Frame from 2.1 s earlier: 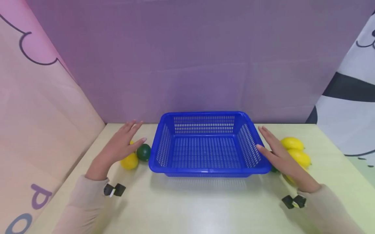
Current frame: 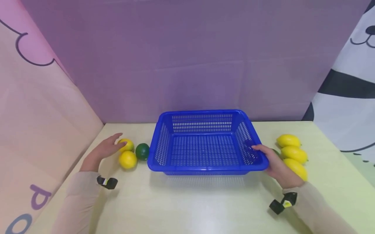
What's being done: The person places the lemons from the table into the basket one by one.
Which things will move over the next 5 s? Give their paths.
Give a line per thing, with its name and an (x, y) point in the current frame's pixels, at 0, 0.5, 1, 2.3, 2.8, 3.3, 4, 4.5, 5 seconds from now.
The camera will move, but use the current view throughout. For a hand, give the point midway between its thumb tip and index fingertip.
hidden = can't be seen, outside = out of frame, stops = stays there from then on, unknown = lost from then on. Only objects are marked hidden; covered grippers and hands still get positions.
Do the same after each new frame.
yellow lemon: (125, 146) (125, 146) (125, 146) (126, 146) (126, 146) (123, 141) (126, 130) (130, 124) (136, 119)

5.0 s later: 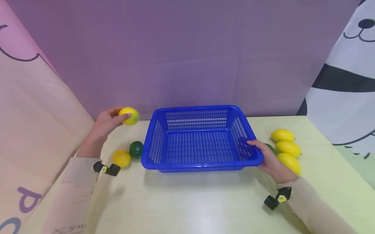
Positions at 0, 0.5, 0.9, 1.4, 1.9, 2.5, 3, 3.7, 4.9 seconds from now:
yellow lemon: (128, 116) (134, 114) (145, 113) (153, 113) (161, 110) (169, 107) (178, 108) (182, 112) (184, 127)
left hand: (128, 110) (135, 109) (144, 108) (154, 107) (162, 105) (170, 103) (180, 104) (185, 109) (187, 125)

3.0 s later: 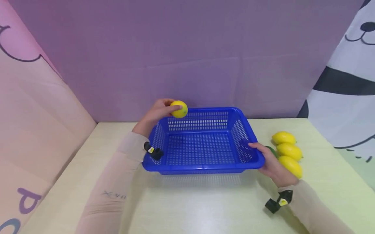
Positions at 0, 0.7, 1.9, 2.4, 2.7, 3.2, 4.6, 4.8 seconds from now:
yellow lemon: (179, 109) (183, 113) (185, 128) (184, 133) (183, 135) stops
left hand: (181, 105) (186, 110) (188, 127) (188, 131) (188, 131) (187, 132) (179, 119) (176, 118)

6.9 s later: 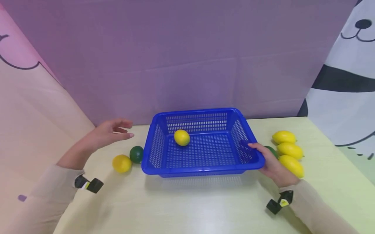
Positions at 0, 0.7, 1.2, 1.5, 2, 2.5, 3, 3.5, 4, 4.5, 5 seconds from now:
left hand: (135, 129) (134, 140) (138, 144) (139, 146) (142, 149) (143, 150) (144, 150) (145, 150) stops

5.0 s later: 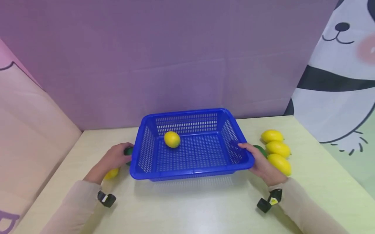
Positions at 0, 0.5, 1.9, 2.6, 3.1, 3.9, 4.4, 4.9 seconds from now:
dark green lemon: (129, 156) (127, 153) (117, 140) (123, 132) (129, 128) (143, 123) (156, 121) (165, 120)
left hand: (135, 151) (134, 147) (124, 134) (129, 126) (135, 123) (150, 118) (163, 116) (172, 115)

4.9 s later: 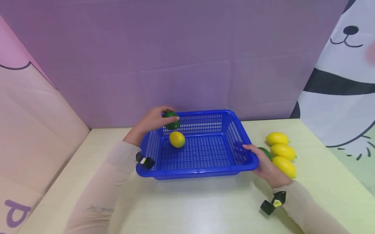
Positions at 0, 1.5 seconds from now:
dark green lemon: (171, 120) (192, 133)
left hand: (178, 116) (199, 130)

